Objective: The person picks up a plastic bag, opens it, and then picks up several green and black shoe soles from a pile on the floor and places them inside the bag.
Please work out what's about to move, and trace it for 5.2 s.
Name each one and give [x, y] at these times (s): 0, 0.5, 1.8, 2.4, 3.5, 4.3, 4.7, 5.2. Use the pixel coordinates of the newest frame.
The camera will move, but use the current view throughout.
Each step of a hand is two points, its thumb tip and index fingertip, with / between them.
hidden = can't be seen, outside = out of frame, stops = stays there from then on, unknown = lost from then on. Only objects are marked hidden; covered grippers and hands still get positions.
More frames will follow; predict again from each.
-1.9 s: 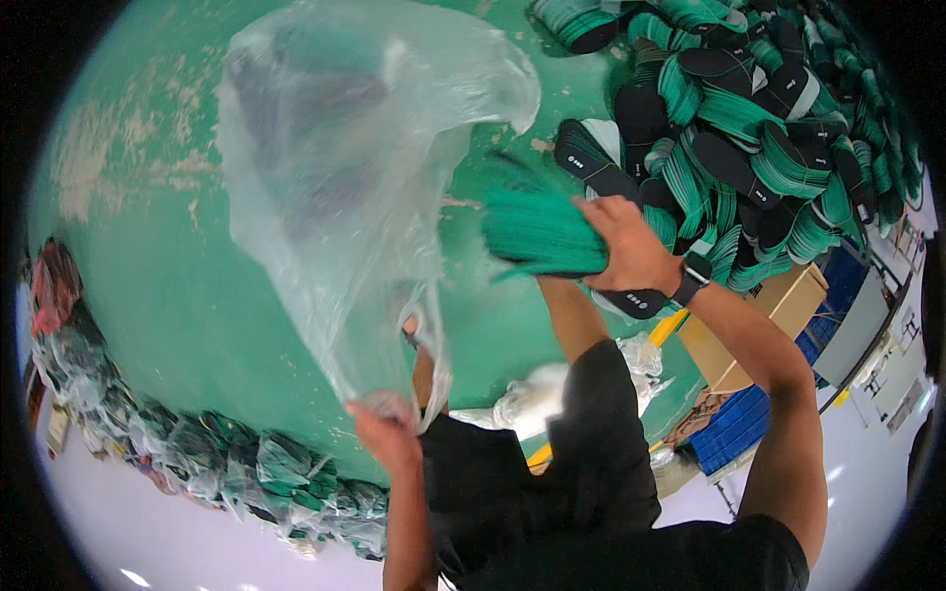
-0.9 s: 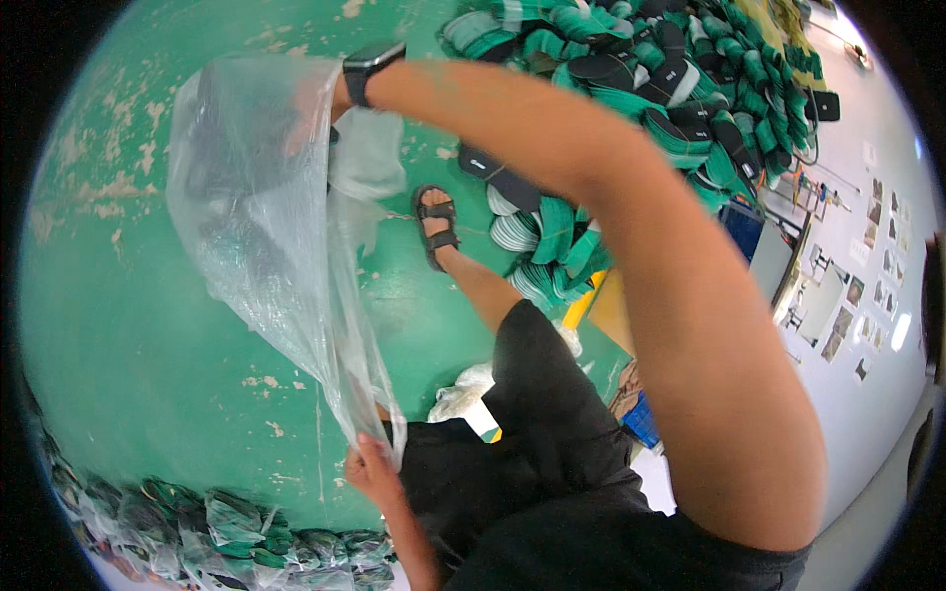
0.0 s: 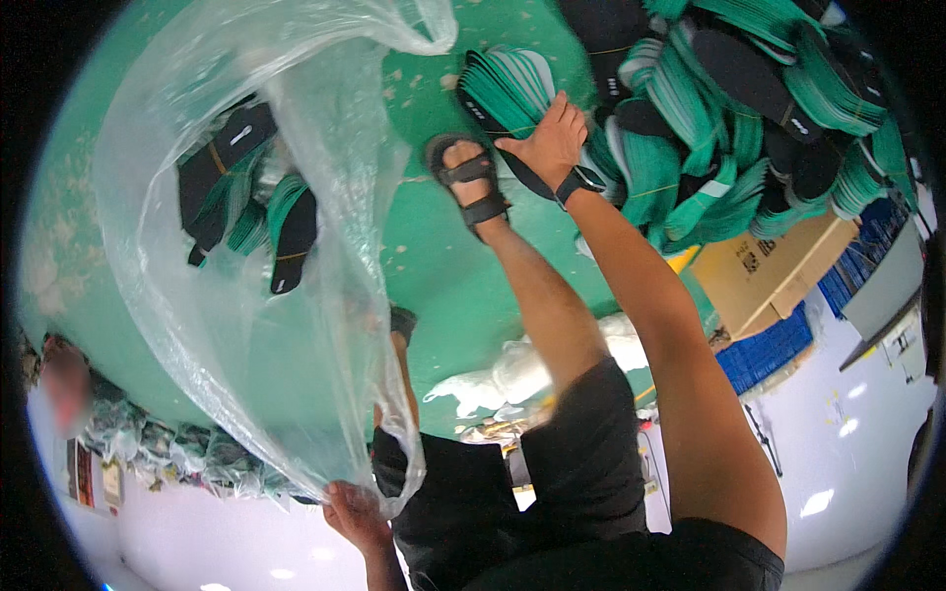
clear plastic bag: [251, 222] [240, 329] [331, 308] [338, 321] [323, 291] [351, 374] [351, 447] [302, 403]
bundle of green and black insoles: [514, 111] [438, 287] hidden hidden hidden hidden hidden hidden
bundle of green and black insoles: hidden hidden [641, 145] [598, 162] [543, 190] [529, 220] [428, 400] [281, 341]
left hand: [329, 485]/[341, 498] [311, 490]/[310, 452] [374, 430]/[359, 406] [363, 448]/[352, 429] [386, 419]/[371, 407] [389, 470]/[380, 458] [393, 475]/[374, 462] [424, 492]/[402, 468]
right hand: [500, 138]/[566, 90] [475, 317]/[502, 227] [640, 177]/[690, 158] [617, 165]/[665, 158] [527, 215]/[581, 173] [525, 235]/[570, 190] [443, 419]/[390, 372] [188, 375]/[185, 313]

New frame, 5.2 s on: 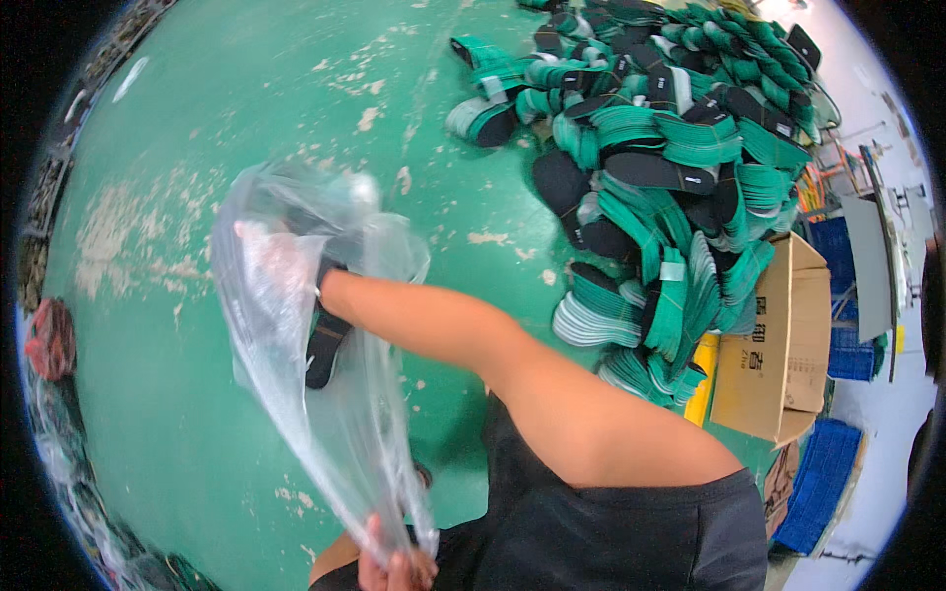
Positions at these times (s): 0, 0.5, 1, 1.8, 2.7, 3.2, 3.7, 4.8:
clear plastic bag: [318, 325] [354, 272] [405, 261] [411, 265] [393, 289] [370, 298] [391, 288] [380, 314]
bundle of green and black insoles: [668, 303] [668, 303] [668, 303] [668, 286] [447, 391] [401, 361] [401, 361] hidden
bundle of green and black insoles: [701, 293] [701, 293] [701, 293] [701, 293] [701, 293] [701, 293] [693, 299] [408, 322]
left hand: [393, 559]/[372, 520] [368, 541]/[345, 525] [385, 500]/[376, 486] [399, 502]/[372, 490] [396, 504]/[392, 470] [406, 519]/[376, 486] [390, 490]/[373, 483] [373, 527]/[367, 483]
right hand: [255, 253]/[275, 244] [508, 187]/[487, 153] [621, 248]/[652, 223] [644, 302]/[690, 297] [493, 416]/[452, 364] [427, 330]/[417, 280] [660, 305]/[703, 321] [403, 371]/[388, 338]

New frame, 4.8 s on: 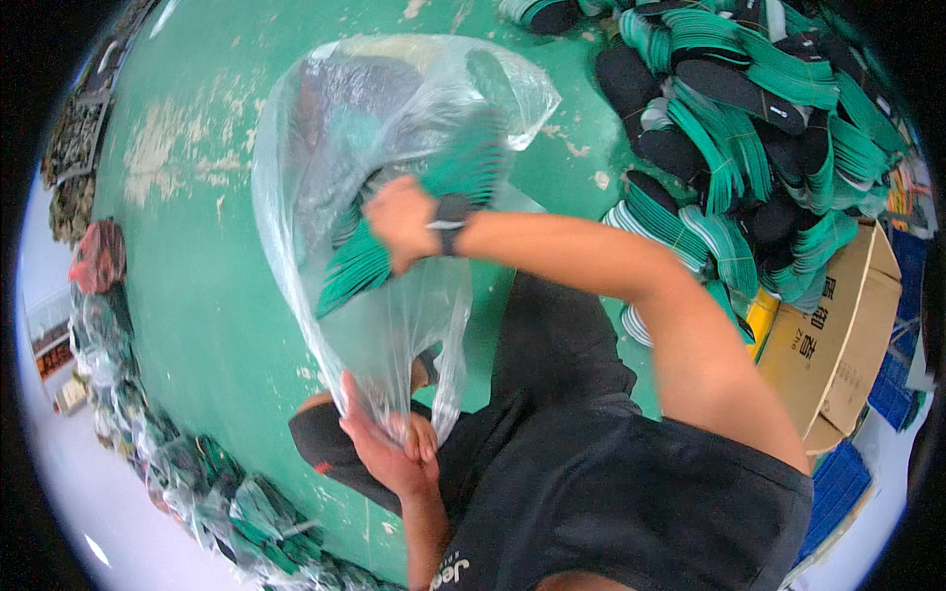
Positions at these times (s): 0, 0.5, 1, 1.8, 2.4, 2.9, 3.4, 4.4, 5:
clear plastic bag: [370, 199] [385, 193] [385, 200] [369, 232] [314, 258] [364, 221] [412, 210] [382, 225] [334, 235]
bundle of green and black insoles: [417, 210] [416, 235] [378, 242] stops
bundle of green and black insoles: [650, 219] [650, 219] [650, 219] [599, 191] [353, 202] [373, 142] hidden hidden hidden
bundle of green and black insoles: [643, 322] [643, 322] [643, 322] [643, 322] [643, 322] [643, 322] [643, 322] [644, 297] [418, 288]
left hand: [326, 422]/[338, 375] [354, 416]/[332, 392] [325, 415]/[311, 384] [328, 441]/[324, 404] [388, 451]/[358, 432] [304, 427]/[326, 414] [320, 403]/[347, 392] [340, 427]/[350, 403] [378, 432]/[359, 394]
right hand: [405, 261]/[395, 225] [410, 283]/[406, 270] [610, 249]/[638, 209] [602, 218]/[623, 174] [278, 196]/[281, 169] [428, 90]/[416, 67] [660, 368]/[700, 348] [635, 303]/[679, 273] [412, 314]/[369, 255]

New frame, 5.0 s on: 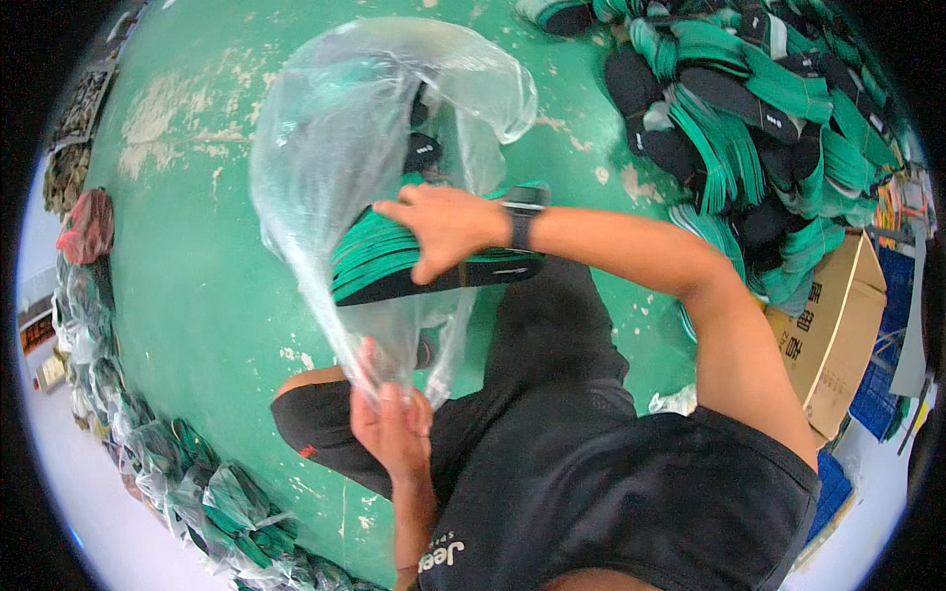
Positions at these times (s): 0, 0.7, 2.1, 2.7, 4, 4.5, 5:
clear plastic bag: [370, 170] [412, 167] [415, 121] [440, 156] [422, 173] [380, 169] [400, 137]
bundle of green and black insoles: [436, 247] [401, 136] hidden hidden hidden hidden hidden
bundle of green and black insoles: [711, 321] [711, 321] [365, 195] [396, 208] [396, 208] hidden hidden
bundle of green and black insoles: [709, 236] [709, 236] [709, 236] [709, 236] [656, 279] [414, 239] [395, 168]
left hand: [387, 385]/[368, 344] [340, 367]/[339, 342] [401, 401]/[360, 357] [385, 370]/[377, 370] [354, 387]/[373, 398] [357, 382]/[350, 339] [349, 397]/[356, 363]
right hand: [427, 272]/[389, 208] [630, 276]/[646, 266] [312, 229]/[308, 197] [694, 276]/[735, 275] [648, 290]/[682, 294] [447, 266]/[452, 208] [388, 137]/[418, 119]

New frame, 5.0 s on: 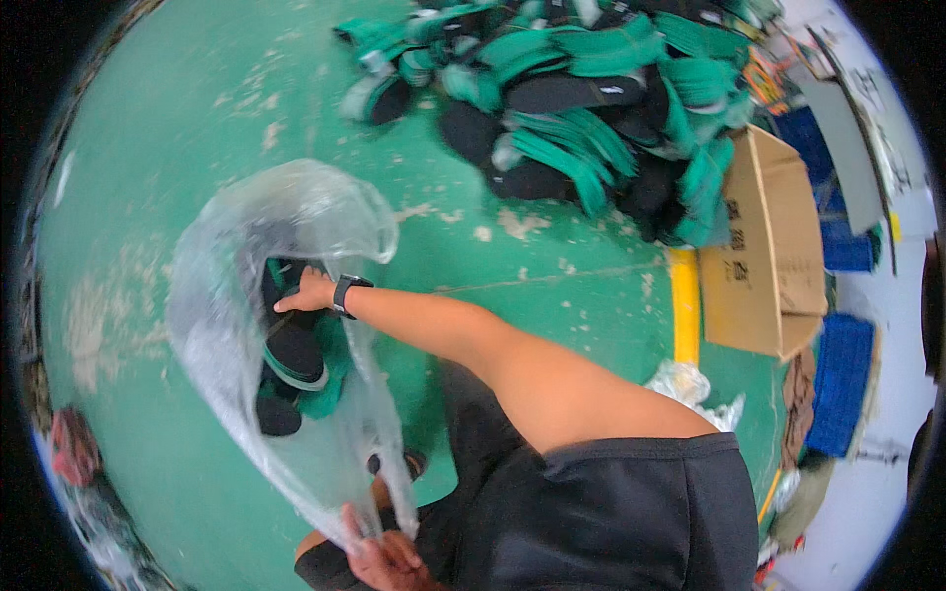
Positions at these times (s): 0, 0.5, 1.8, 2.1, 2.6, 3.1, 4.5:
clear plastic bag: [281, 325] [301, 295] [287, 289] [272, 322] [258, 354] [275, 322] [289, 300]
bundle of green and black insoles: [299, 332] [340, 307] [340, 307] hidden hidden hidden hidden
bundle of green and black insoles: [609, 50] [609, 50] [591, 32] [416, 314] [286, 310] [245, 304] hidden
left hand: [355, 548]/[348, 519] [342, 529]/[325, 516] [334, 521]/[330, 511] [350, 535]/[335, 507] [376, 542]/[358, 507] [345, 523]/[310, 502] [362, 523]/[325, 505]
right hand: [279, 310]/[297, 275] [562, 191]/[592, 167] [592, 24]/[631, 28] [469, 311]/[392, 260] [253, 289]/[267, 242] [200, 258]/[202, 228] [591, 122]/[596, 73]

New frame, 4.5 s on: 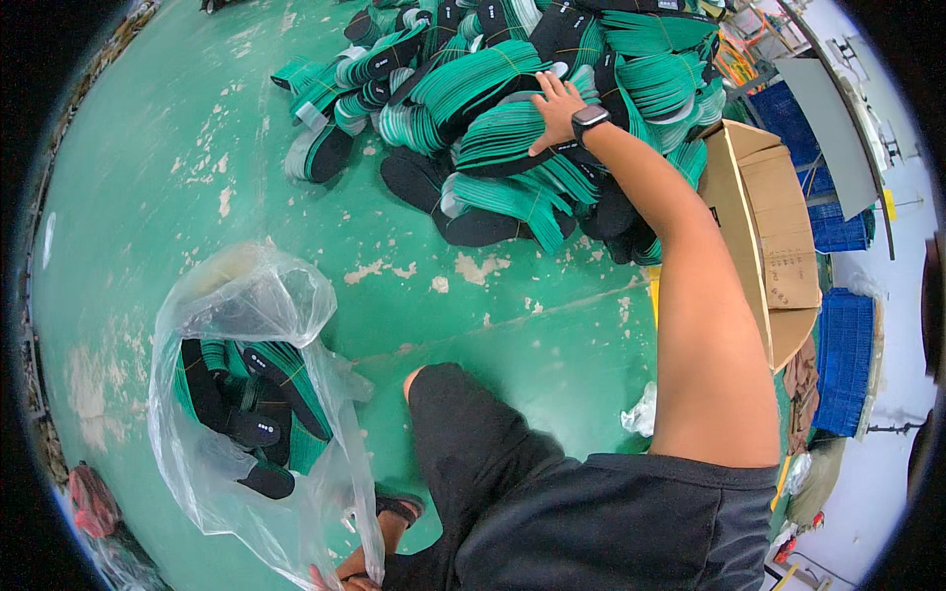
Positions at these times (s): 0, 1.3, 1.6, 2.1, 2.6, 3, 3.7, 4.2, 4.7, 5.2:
clear plastic bag: [251, 399] [246, 454] [274, 408] [268, 395] [259, 408] [254, 461] [277, 411] [274, 429] [283, 427] [271, 448]
bundle of green and black insoles: [520, 136] [265, 445] [300, 416] [300, 416] [300, 416] [300, 416] hidden hidden hidden hidden
bundle of green and black insoles: [616, 96] [616, 96] [621, 104] [629, 117] [618, 130] [367, 426] [308, 445] stops
bundle of green and black insoles: hidden hidden hidden [615, 219] [615, 219] [615, 219] [615, 219] [615, 219] [578, 236] [540, 304]
left hand: [345, 586]/[314, 571] outside/[339, 581] [371, 585]/[352, 564] [363, 572]/[371, 566] [353, 581]/[366, 572] [357, 588]/[369, 567] [337, 588]/outside [359, 590]/[367, 583] [363, 580]/[378, 563] [367, 585]/[375, 562]
right hand: [534, 152]/[535, 93] [239, 440]/[262, 422] [205, 400]/[194, 356] [616, 154]/[648, 157] [618, 135]/[628, 135] [412, 445]/[389, 392] [561, 229]/[594, 211] [638, 183]/[668, 188] [546, 241]/[609, 253] [531, 310]/[535, 285]

